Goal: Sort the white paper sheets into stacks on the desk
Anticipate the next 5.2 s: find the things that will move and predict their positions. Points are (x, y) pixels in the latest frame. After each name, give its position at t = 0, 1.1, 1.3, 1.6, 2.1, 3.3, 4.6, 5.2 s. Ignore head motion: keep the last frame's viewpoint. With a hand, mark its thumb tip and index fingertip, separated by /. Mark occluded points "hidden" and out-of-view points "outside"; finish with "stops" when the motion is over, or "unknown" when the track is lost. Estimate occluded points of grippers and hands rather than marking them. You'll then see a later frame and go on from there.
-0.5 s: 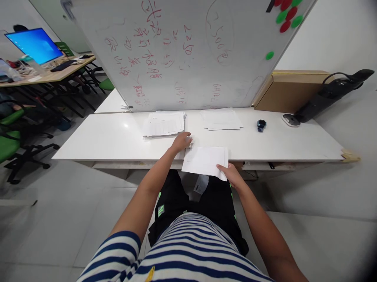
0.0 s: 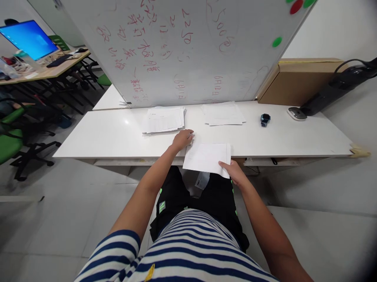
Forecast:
white paper set with faint outline: (207, 158) (229, 150) (251, 149) (250, 151) (238, 143) (220, 114) stops
left hand: (192, 136)/(194, 133) (190, 134)/(191, 133) (189, 134)/(192, 133) (189, 134)/(191, 134) (192, 133)/(190, 137) (191, 134)/(189, 135) (171, 132)/(172, 124) (169, 124)/(164, 127)
right hand: (219, 162)/(218, 160) (245, 156)/(244, 155) (267, 160)/(267, 156) (265, 164)/(266, 159) (249, 152)/(249, 152) (216, 130)/(227, 122) (217, 130)/(228, 123) unknown

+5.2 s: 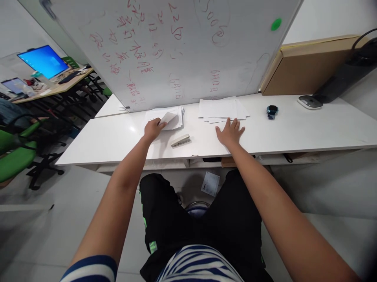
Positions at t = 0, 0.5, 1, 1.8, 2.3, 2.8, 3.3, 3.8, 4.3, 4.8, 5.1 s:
white paper set with printed table: (167, 120) (165, 120) (168, 119) (214, 147) (211, 167) (213, 173) (214, 165) (214, 170) (216, 138) (213, 140) (220, 146)
left hand: (165, 124)/(160, 128) (164, 121)/(160, 128) (169, 123)/(165, 128) (218, 170)/(217, 169) (186, 166)/(185, 163) (193, 172)/(191, 171) (193, 167)/(194, 166) (197, 169)/(199, 168) (200, 140)/(203, 141) (202, 142)/(204, 142) (203, 146)/(204, 146)

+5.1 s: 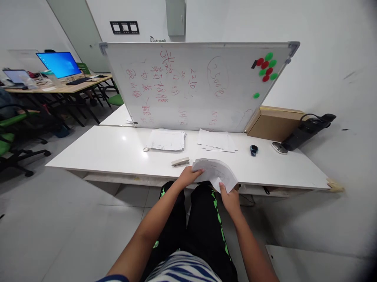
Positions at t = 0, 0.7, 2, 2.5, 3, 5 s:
white paper set with printed table: (214, 172) (206, 179) (202, 178) (201, 180) (210, 182) (215, 137)
left hand: (203, 169)/(202, 169) (185, 158)/(187, 161) (194, 154)/(193, 155) (195, 156)/(194, 154) (183, 150)/(188, 154) (182, 159)/(182, 154)
right hand: (219, 184)/(220, 182) (215, 188)/(214, 187) (211, 186)/(210, 187) (210, 187)/(210, 187) (220, 190)/(219, 189) (222, 141)/(227, 140)

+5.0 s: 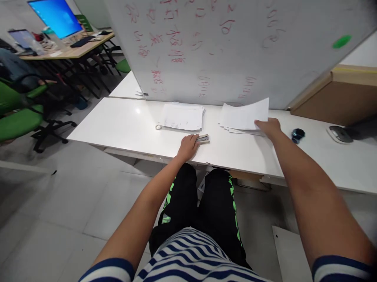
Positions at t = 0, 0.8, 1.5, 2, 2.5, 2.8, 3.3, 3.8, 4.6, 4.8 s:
bunch of white printed forms: (183, 117) (183, 117) (180, 117) (180, 116) (181, 116) (182, 115) (182, 115) (180, 114) (253, 168) (253, 171)
left hand: (198, 142)/(199, 135) (198, 147)/(196, 141) (194, 140)/(196, 141) (194, 139)/(196, 141) (193, 139)/(195, 141) (194, 139)/(196, 141) (194, 140)/(196, 141) (192, 142)/(196, 141) (217, 162)/(212, 159) (213, 163)/(208, 166)
right hand: (254, 121)/(261, 120) (186, 133)/(186, 120) (189, 125)/(187, 125) (187, 128)/(189, 127) (186, 127)/(189, 125) (187, 124)/(190, 127) (185, 125)/(190, 124) (193, 123)/(191, 122) (247, 184)/(241, 179) (247, 187)/(241, 180)

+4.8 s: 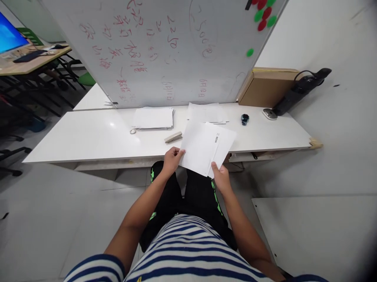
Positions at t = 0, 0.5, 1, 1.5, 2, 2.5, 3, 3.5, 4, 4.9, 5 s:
bunch of white printed forms: (213, 149) (213, 153) (209, 157) (209, 160) (203, 162) (203, 163) (198, 167) (191, 167) (191, 165) (194, 166) (197, 148)
single thin white sheet: (199, 146) (194, 150) (189, 147) (194, 155) (146, 96) (155, 117) stops
left hand: (184, 151)/(181, 155) (182, 154)/(178, 160) (184, 156)/(182, 157) (186, 160)/(185, 157) (134, 100)/(133, 94) (151, 126)/(149, 121) (184, 173)/(180, 174) (178, 173)/(176, 175) (176, 169)/(176, 171) (187, 169)/(184, 167) (189, 159)/(185, 156)
right hand: (213, 163)/(210, 160) (210, 165)/(208, 163) (209, 166)/(208, 164) (207, 166)/(205, 163) (209, 168)/(208, 165) (210, 168)/(209, 165) (205, 173)/(203, 169) (202, 175)/(198, 171) (205, 171)/(199, 169) (205, 168)/(202, 168) (207, 160)/(206, 159)

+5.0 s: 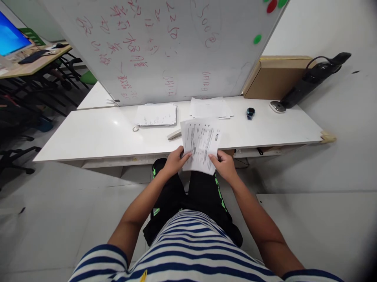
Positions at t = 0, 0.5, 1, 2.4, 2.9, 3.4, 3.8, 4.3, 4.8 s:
bunch of white printed forms: (200, 145) (205, 135) (201, 133) (199, 131) (197, 128) (201, 132) (210, 144) (213, 162) (208, 156)
left hand: (192, 157)/(188, 153) (194, 138)/(195, 137) (194, 134)/(182, 123) (191, 130)/(187, 122) (195, 130)/(193, 127) (195, 135)/(195, 134) (199, 148)/(203, 141) (200, 169)/(201, 147) (183, 131)/(184, 133)
right hand: (210, 157)/(209, 156) (209, 139)/(207, 138) (208, 136)/(206, 134) (203, 134)/(203, 131) (201, 133)/(200, 130) (205, 137)/(204, 131) (221, 158)/(218, 143) (223, 169)/(220, 168) (222, 165)/(218, 165)

